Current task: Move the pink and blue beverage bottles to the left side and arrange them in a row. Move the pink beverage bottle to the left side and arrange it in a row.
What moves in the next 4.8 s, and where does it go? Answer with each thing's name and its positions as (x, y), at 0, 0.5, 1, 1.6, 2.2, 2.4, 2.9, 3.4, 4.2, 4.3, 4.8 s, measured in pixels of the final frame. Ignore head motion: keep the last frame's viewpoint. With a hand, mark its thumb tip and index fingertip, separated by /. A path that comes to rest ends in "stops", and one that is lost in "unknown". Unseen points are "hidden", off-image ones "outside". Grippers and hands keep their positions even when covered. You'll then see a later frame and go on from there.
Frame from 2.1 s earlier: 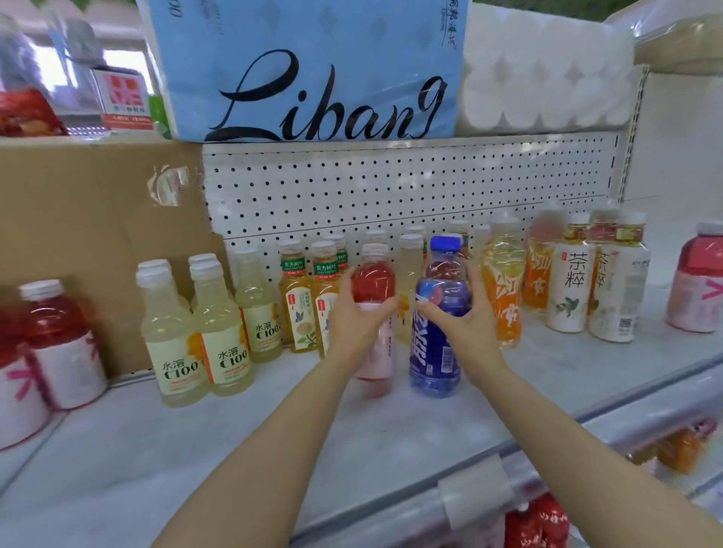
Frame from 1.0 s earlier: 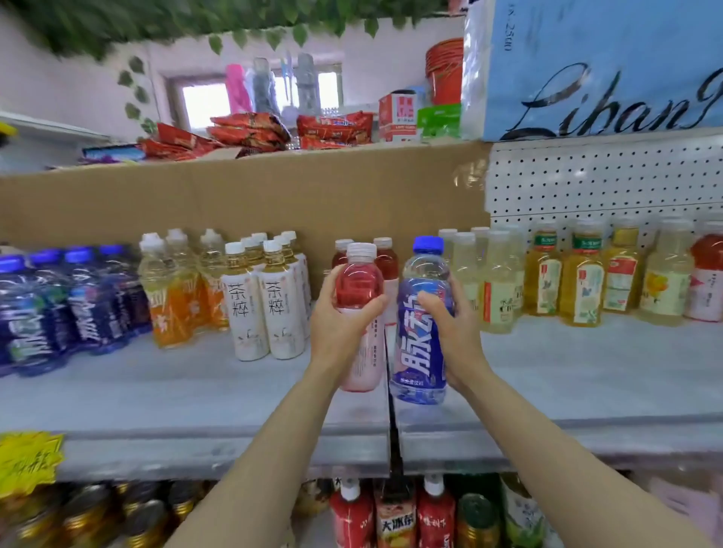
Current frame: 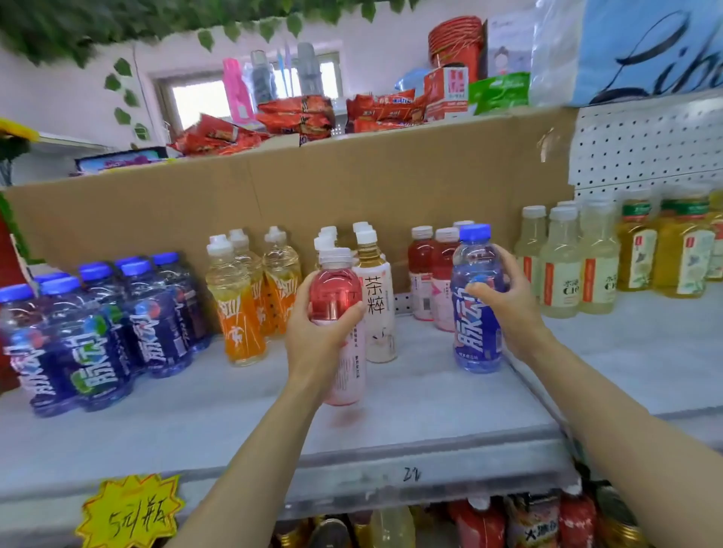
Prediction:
pink drink bottle with white cap: (338, 328) (417, 296) (493, 287) stops
blue drink bottle with blue cap: (477, 299) (506, 292) (578, 285) (533, 287) (365, 329) (284, 331) (174, 336) (147, 340) (136, 338) (130, 344) (130, 344)
left hand: (365, 303)/(328, 269) (440, 275)/(400, 247) (519, 274)/(468, 255) (535, 306)/(490, 262) (388, 335)/(347, 293) (307, 338)/(270, 296) (195, 340)/(155, 309) (151, 343)/(86, 314) (77, 370)/outside (73, 361)/outside (273, 378)/(264, 332)
right hand: (462, 286)/(479, 249) (494, 276)/(510, 238) (563, 268)/(590, 227) (523, 273)/(537, 229) (353, 321)/(369, 267) (279, 329)/(294, 281) (179, 346)/(207, 304) (134, 391)/(167, 336) (135, 376)/(165, 349) (150, 367)/(179, 339) (304, 357)/(319, 333)

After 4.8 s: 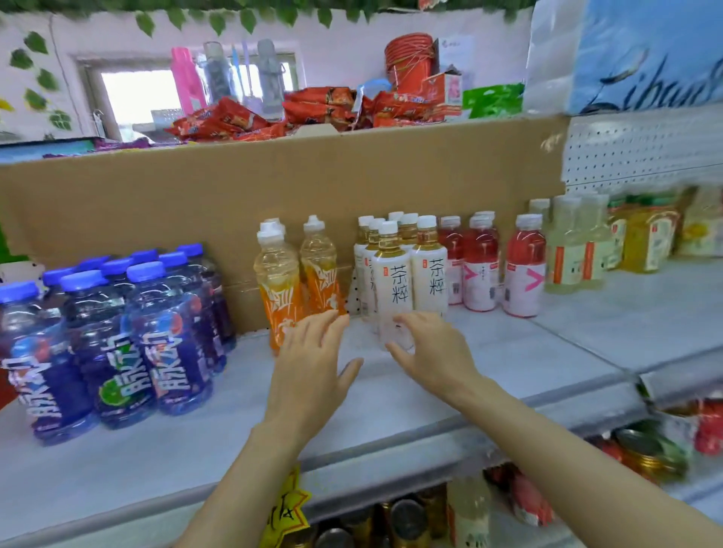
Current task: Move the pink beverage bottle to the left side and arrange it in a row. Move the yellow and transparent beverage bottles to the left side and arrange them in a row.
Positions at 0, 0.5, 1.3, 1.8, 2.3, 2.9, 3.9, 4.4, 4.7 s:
pink drink bottle with white cap: (525, 267) (525, 267) (513, 264) (504, 261) stops
yellow tea bottle with green neck band: (650, 234) (650, 234) (650, 234) (650, 234) (650, 234) (650, 234) (628, 236) (615, 237) (616, 237)
yellow tea bottle with green neck band: (665, 222) (665, 222) (665, 222) (665, 222) (665, 222) (665, 222) (665, 222) (665, 222) (690, 215)
left hand: (357, 362)/(342, 317) (514, 294)/(493, 265) (493, 273)/(452, 267) (494, 267)/(450, 240) (635, 276)/(615, 257) outside/(698, 248) (653, 238)/(615, 221) (641, 246)/(600, 219) (643, 248)/(602, 219)
right hand: (387, 338)/(394, 315) (531, 298)/(531, 277) (505, 278)/(522, 257) (510, 276)/(521, 264) (668, 266)/(670, 252) outside (709, 183)/(698, 171) (664, 195)/(652, 182) (690, 181)/(669, 170)

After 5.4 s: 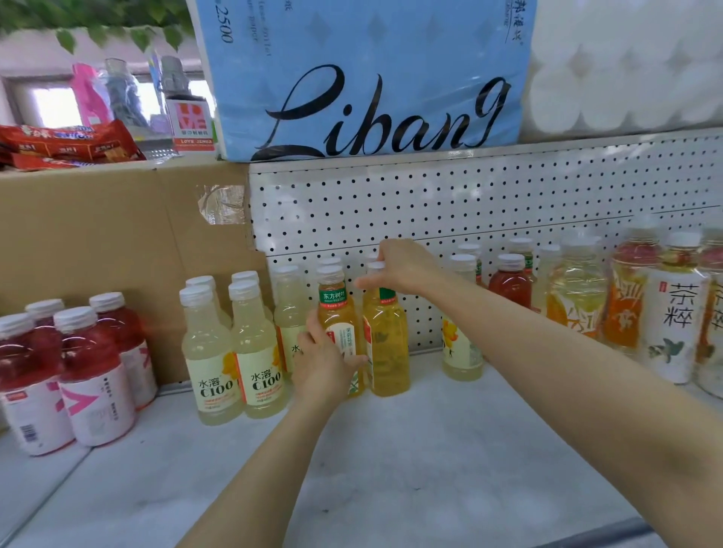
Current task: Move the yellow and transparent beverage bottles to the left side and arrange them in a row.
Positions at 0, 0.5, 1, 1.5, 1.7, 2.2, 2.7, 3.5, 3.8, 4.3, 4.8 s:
pale lemon C100 bottle: (462, 322) (462, 322) (462, 322) (460, 313) (458, 315) (449, 347) (372, 361) (309, 359) (299, 355) (303, 346) (301, 344)
orange sports drink bottle: (576, 303) (576, 303) (576, 303) (576, 303) (576, 303) (572, 318) (542, 330) (434, 363) (421, 365) (394, 365) (375, 362)
left hand: (365, 355)/(312, 304) (368, 360)/(317, 304) (381, 326)/(336, 281) (503, 321)/(447, 293) (488, 322)/(448, 300) (478, 316)/(437, 293) (405, 340)/(350, 327) (327, 285)/(294, 275) (311, 291)/(300, 278) (313, 309)/(305, 268) (308, 290)/(302, 260)
right hand: (354, 283)/(378, 263) (354, 275)/(380, 255) (392, 296)/(401, 257) (499, 299)/(499, 271) (497, 302)/(498, 272) (540, 309)/(614, 258) (518, 331)/(557, 301) (402, 373)/(443, 328) (387, 375)/(429, 331) (357, 378)/(399, 338) (336, 378)/(381, 330)

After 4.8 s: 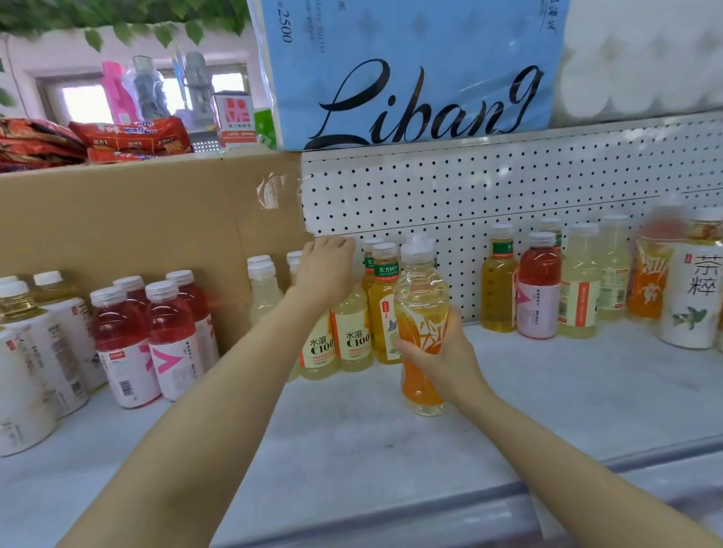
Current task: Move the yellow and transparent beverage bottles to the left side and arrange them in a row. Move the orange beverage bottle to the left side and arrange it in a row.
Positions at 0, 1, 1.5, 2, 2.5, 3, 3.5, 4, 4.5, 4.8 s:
orange sports drink bottle: (423, 327) (461, 324) (477, 319) (474, 317) (474, 320) (469, 323) (460, 321) (479, 326) (368, 378) (129, 491)
white-label tea bottle: outside outside outside outside (673, 300) (683, 301) stops
orange sports drink bottle: outside outside outside outside outside outside outside outside (606, 380) (353, 504)
left hand: (359, 265)/(351, 239) (492, 308)/(452, 294) (511, 327)/(468, 306) (512, 324)/(458, 305) (512, 326)/(461, 309) (506, 328)/(456, 311) (497, 331)/(449, 317) (516, 315)/(470, 308) (422, 378)/(367, 362) (176, 512)/(140, 456)
right hand: (392, 338)/(428, 298) (552, 360)/(554, 332) (706, 310)/outside (711, 293)/outside (632, 311)/(676, 284) outside (715, 253)/outside outside (535, 348)/(597, 286) (284, 453)/(374, 359)

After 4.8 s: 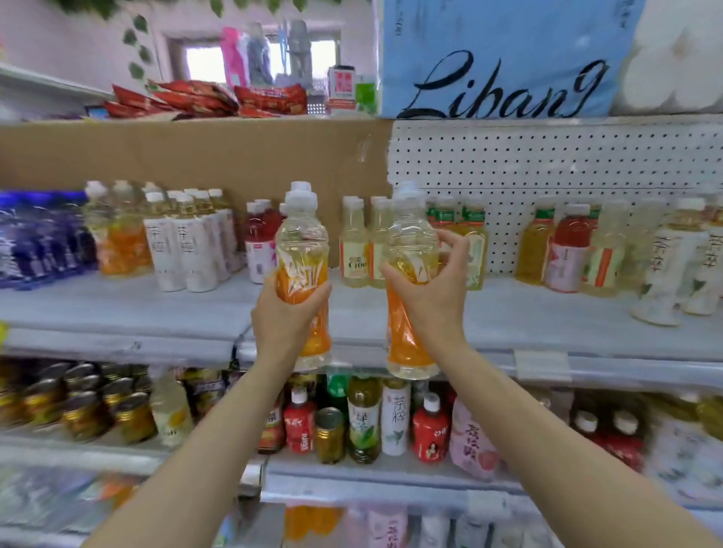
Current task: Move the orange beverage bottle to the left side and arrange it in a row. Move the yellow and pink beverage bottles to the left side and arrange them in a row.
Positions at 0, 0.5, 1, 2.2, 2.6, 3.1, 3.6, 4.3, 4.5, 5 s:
orange sports drink bottle: (303, 277) (135, 274) outside (72, 243) (90, 244) (88, 244) (81, 243) (50, 246) hidden hidden
orange sports drink bottle: (411, 282) (212, 259) (74, 258) (119, 238) (130, 236) (131, 234) (132, 234) (132, 234) hidden hidden
left hand: (332, 277)/(303, 268) (165, 271)/(143, 264) (2, 273)/outside (94, 274)/(78, 250) (103, 277)/(97, 257) (104, 276)/(97, 256) (98, 271)/(88, 253) (181, 299)/(202, 277) (251, 316)/(273, 293) (434, 320)/(445, 296)
right hand: (380, 263)/(430, 231) (190, 242)/(234, 204) (58, 242)/(109, 208) (114, 249)/(153, 228) (123, 253)/(159, 244) (126, 254)/(159, 246) (119, 273)/(134, 265) (232, 306)/(258, 296) (296, 333)/(322, 323) (463, 349)/(481, 344)

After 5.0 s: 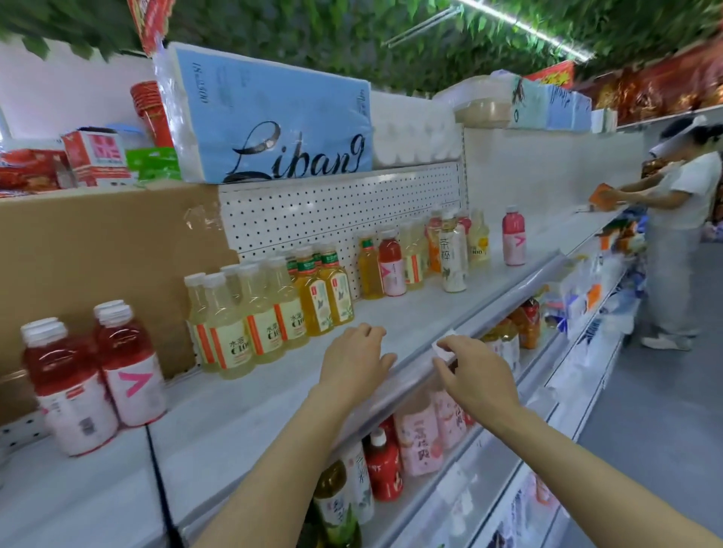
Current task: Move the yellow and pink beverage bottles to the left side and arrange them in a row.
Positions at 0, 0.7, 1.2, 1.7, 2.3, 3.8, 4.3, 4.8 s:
yellow tea bottle with green neck band: (369, 267) (371, 255) (366, 268) (369, 277) (351, 295) (337, 291) stops
pink drink bottle with white cap: (391, 263) (391, 263) (392, 263) (390, 270) (390, 282) (443, 277) (423, 291) (421, 284)
left hand: (395, 346)/(384, 323) (387, 258)/(366, 254) (375, 248)/(363, 258) (386, 271)/(356, 256) (368, 292)/(344, 274) (472, 268)/(460, 268) (454, 271)/(440, 275) (460, 266)/(443, 270)
right hand: (435, 354)/(437, 344) (431, 283)/(431, 271) (394, 245)/(397, 227) (379, 237)/(384, 230) (382, 248)/(388, 235) (503, 244)/(501, 245) (503, 250)/(521, 233) (509, 240)/(514, 230)

